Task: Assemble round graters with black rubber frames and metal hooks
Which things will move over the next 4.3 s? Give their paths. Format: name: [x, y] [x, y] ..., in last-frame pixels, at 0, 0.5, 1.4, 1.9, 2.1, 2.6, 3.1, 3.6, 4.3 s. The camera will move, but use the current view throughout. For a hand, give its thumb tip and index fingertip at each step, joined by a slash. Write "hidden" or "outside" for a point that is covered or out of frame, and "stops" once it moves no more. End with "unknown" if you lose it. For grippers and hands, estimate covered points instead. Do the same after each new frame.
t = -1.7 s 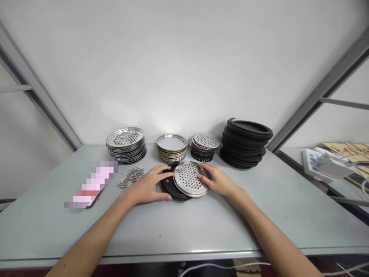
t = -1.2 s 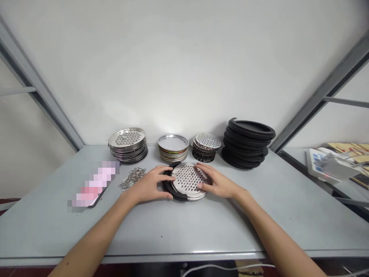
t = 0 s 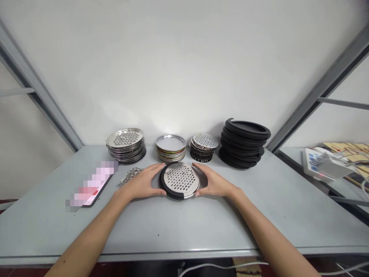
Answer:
left hand: [165, 195]/[166, 164] [166, 194]/[169, 167] [167, 195]/[169, 166] [167, 199]/[173, 168] [168, 197]/[173, 167] [167, 195]/[169, 167] [167, 193]/[169, 168] [169, 197]/[171, 170] [172, 184]/[174, 171]
right hand: [195, 198]/[192, 163] [194, 197]/[189, 167] [195, 198]/[189, 167] [196, 203]/[189, 171] [196, 202]/[190, 170] [194, 186]/[191, 167] [194, 181]/[191, 168] [193, 193]/[190, 166] [194, 184]/[188, 171]

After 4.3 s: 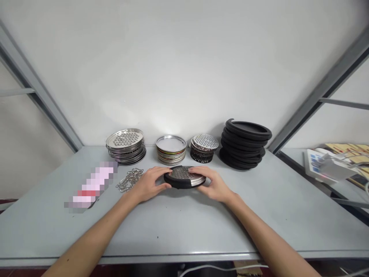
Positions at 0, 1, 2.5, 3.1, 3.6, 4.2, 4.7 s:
round black rubber frame: [184, 178] [181, 192] [181, 188] stops
small metal hook: hidden hidden hidden hidden [152, 166] [177, 189] [180, 181]
left hand: [172, 185]/[173, 172] [172, 216]/[178, 173] [140, 172]/[147, 163] [142, 172]/[145, 170] [151, 161]/[152, 161] [177, 183]/[178, 184] [176, 182]/[178, 182]
right hand: [194, 185]/[188, 173] [189, 175]/[189, 169] [191, 195]/[186, 173] [191, 194]/[186, 173] [192, 190]/[186, 173] [176, 204]/[172, 193] [186, 181]/[182, 181]

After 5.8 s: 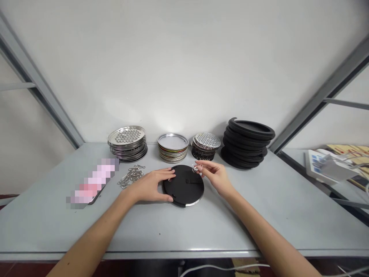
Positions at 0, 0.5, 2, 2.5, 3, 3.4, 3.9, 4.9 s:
round black rubber frame: [183, 185] [185, 188] [185, 189] [185, 189] [184, 191] [182, 196] [189, 193] [187, 190]
small metal hook: [195, 167] [193, 169] [182, 179] [184, 176] [195, 166] [191, 169] [185, 168] [182, 168]
left hand: [171, 202]/[177, 174] [182, 184]/[182, 175] [181, 179]/[183, 178] [180, 180]/[181, 176] [177, 200]/[182, 178] [173, 221]/[182, 180] [182, 185]/[184, 182] [182, 175]/[181, 170]
right hand: [198, 167]/[195, 163] [195, 168]/[193, 167] [185, 186]/[182, 171] [188, 179]/[182, 174] [200, 167]/[198, 165] [197, 169]/[193, 169] [190, 168]/[185, 167] [189, 171]/[182, 168]

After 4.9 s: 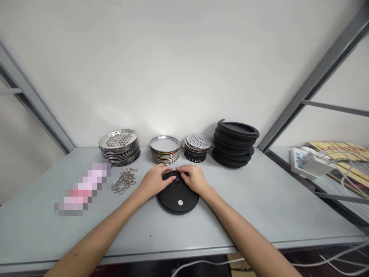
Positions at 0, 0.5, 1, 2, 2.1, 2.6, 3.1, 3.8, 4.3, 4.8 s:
left hand: [174, 177]/[173, 172] [177, 176]/[175, 169] [178, 177]/[177, 170] [178, 178]/[177, 168] [177, 178]/[176, 168] [177, 178]/[176, 166] [178, 178]/[178, 168] [179, 179]/[179, 169] [181, 179]/[181, 169] [181, 180]/[183, 169]
right hand: [181, 172]/[174, 170] [182, 172]/[175, 170] [182, 172]/[175, 171] [183, 171]/[175, 170] [183, 171]/[175, 171] [182, 170]/[176, 168] [182, 171]/[177, 171] [182, 171]/[174, 172] [184, 171]/[177, 174] [184, 172]/[179, 176]

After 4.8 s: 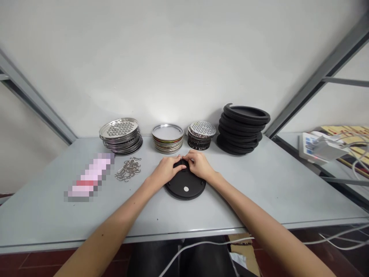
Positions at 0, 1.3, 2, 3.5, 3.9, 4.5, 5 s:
round black rubber frame: [185, 179] [187, 179] [185, 165] [260, 175] stops
small metal hook: [182, 157] [186, 156] [184, 156] [236, 184] [237, 180] stops
left hand: [186, 167]/[187, 157] [185, 163]/[184, 152] [176, 170]/[179, 163] [168, 158]/[176, 164] [168, 159]/[172, 161] [157, 154]/[161, 151] [162, 144]/[162, 135]
right hand: [188, 160]/[183, 164] [192, 155]/[188, 154] [202, 143]/[191, 151] [273, 173]/[283, 166] [244, 179]/[243, 166] [185, 157]/[181, 159] [189, 161]/[184, 162]

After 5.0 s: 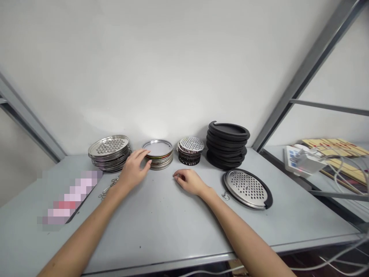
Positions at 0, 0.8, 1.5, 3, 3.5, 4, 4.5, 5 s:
shallow round silver tray: [157, 148] [156, 140] [163, 185] stops
small perforated metal disc: [191, 144] [191, 144] [191, 144] [188, 146] [178, 155] [166, 171] [165, 179] [165, 173]
left hand: [150, 161]/[151, 152] [147, 140]/[151, 140] [153, 200]/[159, 201] [153, 200]/[157, 184] [157, 204]/[161, 185] [156, 197]/[158, 183] [153, 185]/[156, 183] [153, 183]/[155, 181]
right hand: [177, 178]/[173, 179] [177, 178]/[173, 178] [181, 172]/[177, 173] [191, 159]/[198, 143] [188, 164]/[185, 155] [181, 171]/[173, 172] [175, 175]/[172, 167] [178, 171]/[179, 171]

